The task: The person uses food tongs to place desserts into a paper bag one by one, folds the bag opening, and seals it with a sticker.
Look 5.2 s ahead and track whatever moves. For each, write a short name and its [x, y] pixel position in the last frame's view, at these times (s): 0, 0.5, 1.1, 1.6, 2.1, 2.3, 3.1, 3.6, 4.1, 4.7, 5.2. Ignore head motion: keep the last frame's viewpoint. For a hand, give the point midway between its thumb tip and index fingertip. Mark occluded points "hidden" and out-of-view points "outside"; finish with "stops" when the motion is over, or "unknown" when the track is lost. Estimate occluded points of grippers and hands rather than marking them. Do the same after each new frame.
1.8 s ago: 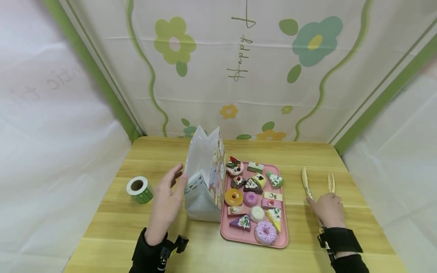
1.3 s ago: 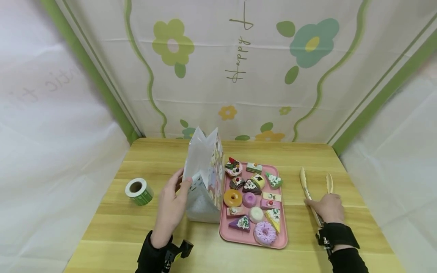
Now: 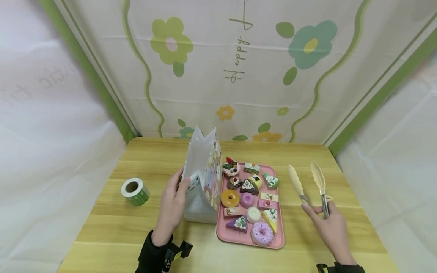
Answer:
cream-tipped food tongs: [312, 193] [292, 220] [284, 242] [282, 242] [282, 243] [282, 241] [278, 193] [222, 153] [224, 153] [225, 153] [274, 185]
lilac sprinkled donut: [262, 234] [262, 234] [262, 234] [262, 234] [262, 231] [263, 228] [257, 172] [200, 138] [207, 145] hidden hidden
right hand: [314, 211] [306, 243] [299, 267] [295, 264] [293, 259] [295, 258] [289, 219] [233, 175] [235, 166] [238, 162] [278, 204]

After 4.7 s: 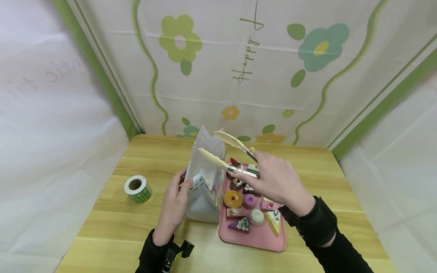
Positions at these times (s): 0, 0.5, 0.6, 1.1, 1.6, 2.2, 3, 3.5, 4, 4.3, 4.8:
cream-tipped food tongs: [233, 156] [280, 189] [285, 199] [291, 227] [290, 238] [288, 238] [287, 240] [286, 240] [285, 239] [284, 233] [281, 225]
yellow triangular cake slice: [274, 220] [274, 220] [274, 220] [274, 220] [274, 220] [274, 220] [274, 220] [275, 221] [275, 219] [274, 212] [272, 204]
right hand: [245, 166] [283, 209] [289, 216] [298, 249] [296, 259] [297, 255] [295, 257] [295, 255] [290, 261] [288, 258] [286, 247]

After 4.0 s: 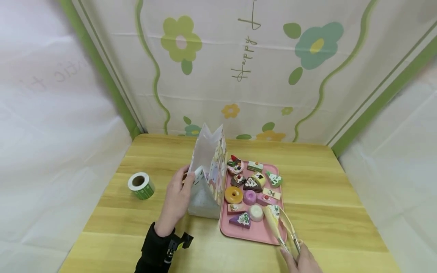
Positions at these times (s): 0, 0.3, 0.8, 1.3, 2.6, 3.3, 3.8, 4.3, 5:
cream-tipped food tongs: [285, 232] [283, 226] [280, 218] [278, 209] [266, 173] [217, 153] [222, 154] [225, 152] [260, 175]
yellow triangular cake slice: [274, 213] [273, 206] [271, 198] [268, 190] [256, 154] [202, 139] [208, 148] hidden hidden
left hand: [192, 169] [191, 169] [191, 170] [191, 170] [190, 170] [177, 164] [178, 164] [187, 159] [189, 159]
right hand: [289, 254] [287, 250] [285, 240] [282, 231] [271, 194] [227, 168] [236, 172] [237, 171] [268, 192]

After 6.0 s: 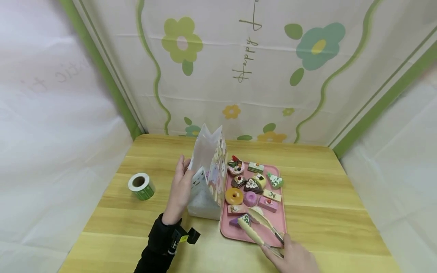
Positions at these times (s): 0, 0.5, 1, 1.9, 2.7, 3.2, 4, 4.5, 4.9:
cream-tipped food tongs: [264, 234] [263, 238] [262, 237] [261, 237] [259, 240] [259, 239] [263, 232] [268, 229] [268, 219]
purple triangular cake slice: [240, 221] [240, 221] [242, 222] [243, 225] [242, 225] [242, 223] [248, 217] [252, 212] [254, 200]
right hand: [275, 251] [273, 255] [272, 255] [271, 256] [270, 258] [269, 258] [273, 253] [276, 248] [277, 238]

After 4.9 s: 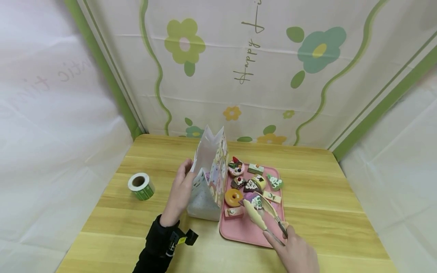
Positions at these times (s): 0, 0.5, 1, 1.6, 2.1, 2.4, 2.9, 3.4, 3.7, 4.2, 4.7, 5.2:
cream-tipped food tongs: [268, 221] [269, 210] [267, 189] [250, 157] [226, 153] [230, 154] [231, 154] [230, 153] [247, 156] [273, 169] [286, 186] [289, 189]
purple triangular cake slice: [254, 201] [255, 189] [253, 171] [233, 138] [205, 140] [212, 144] [210, 150] hidden hidden hidden hidden hidden
right hand: [277, 239] [278, 229] [276, 210] [261, 178] [239, 170] [244, 171] [245, 170] [248, 170] [257, 175] [280, 188] [293, 204] [296, 210]

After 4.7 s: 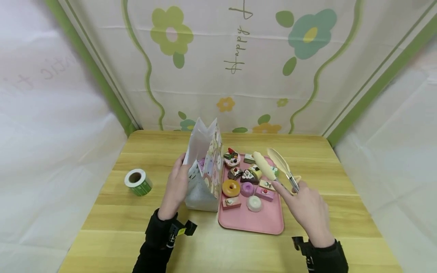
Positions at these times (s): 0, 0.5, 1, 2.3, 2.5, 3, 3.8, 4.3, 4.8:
cream-tipped food tongs: [280, 174] [283, 178] [269, 208] [269, 218] stops
right hand: [287, 192] [290, 198] [278, 226] [277, 235] stops

